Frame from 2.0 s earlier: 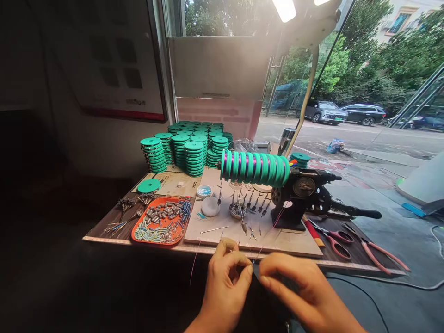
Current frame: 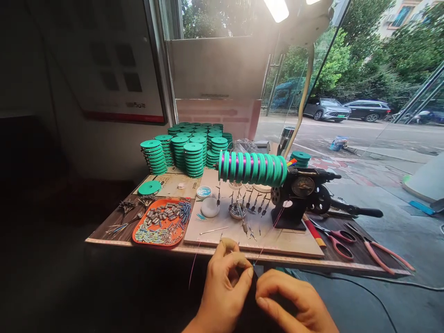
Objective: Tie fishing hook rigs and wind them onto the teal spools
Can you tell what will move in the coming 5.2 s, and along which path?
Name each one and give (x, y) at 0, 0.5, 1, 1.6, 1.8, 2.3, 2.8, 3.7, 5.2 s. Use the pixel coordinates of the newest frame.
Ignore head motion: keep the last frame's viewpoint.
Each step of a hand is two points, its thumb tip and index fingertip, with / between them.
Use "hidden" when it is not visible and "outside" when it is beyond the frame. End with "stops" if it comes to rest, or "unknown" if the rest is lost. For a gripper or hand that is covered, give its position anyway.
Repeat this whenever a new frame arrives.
left hand: (254, 269)/(254, 279) (259, 273)/(258, 277) (261, 271)/(257, 279) (261, 276)/(258, 278) (262, 274)/(258, 278) (264, 273)/(259, 279) (260, 269)/(259, 276) (248, 283)/(255, 272) (260, 269)/(256, 265)
right hand: (260, 295)/(263, 309) (277, 272)/(263, 268) (269, 273)/(258, 272) (278, 270)/(261, 266) (274, 275)/(261, 266) (269, 278)/(257, 273) (267, 274)/(262, 271) (262, 265)/(256, 268) (253, 274)/(250, 287)

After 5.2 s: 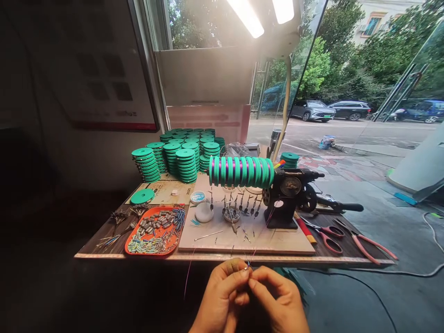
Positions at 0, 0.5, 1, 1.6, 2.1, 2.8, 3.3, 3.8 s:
pink fishing line rig: (248, 267) (249, 267) (248, 268) (249, 269) (253, 265) (251, 260) (232, 269) (204, 250)
left hand: (253, 272)/(249, 268) (253, 274)/(249, 274) (251, 278)/(249, 274) (253, 271)/(249, 273) (252, 274)/(251, 273) (253, 262)/(250, 272) (236, 270)/(229, 281) (208, 253)/(200, 261)
right hand: (247, 277)/(245, 291) (253, 264)/(249, 271) (249, 265)/(247, 271) (248, 287)/(243, 294) (267, 249)/(266, 260) (264, 249)/(263, 259) (253, 283)/(248, 281) (212, 259)/(206, 261)

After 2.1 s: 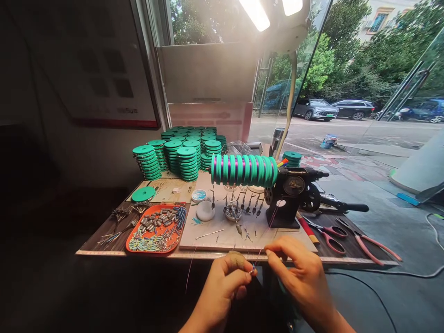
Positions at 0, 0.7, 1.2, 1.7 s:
pink fishing line rig: (255, 265) (253, 259) (233, 268) (205, 248)
left hand: (254, 274)/(252, 272) (255, 261)/(251, 272) (237, 269)/(230, 280) (210, 252)/(201, 260)
right hand: (269, 249)/(268, 260) (266, 249)/(265, 258) (254, 282)/(249, 280) (213, 258)/(206, 260)

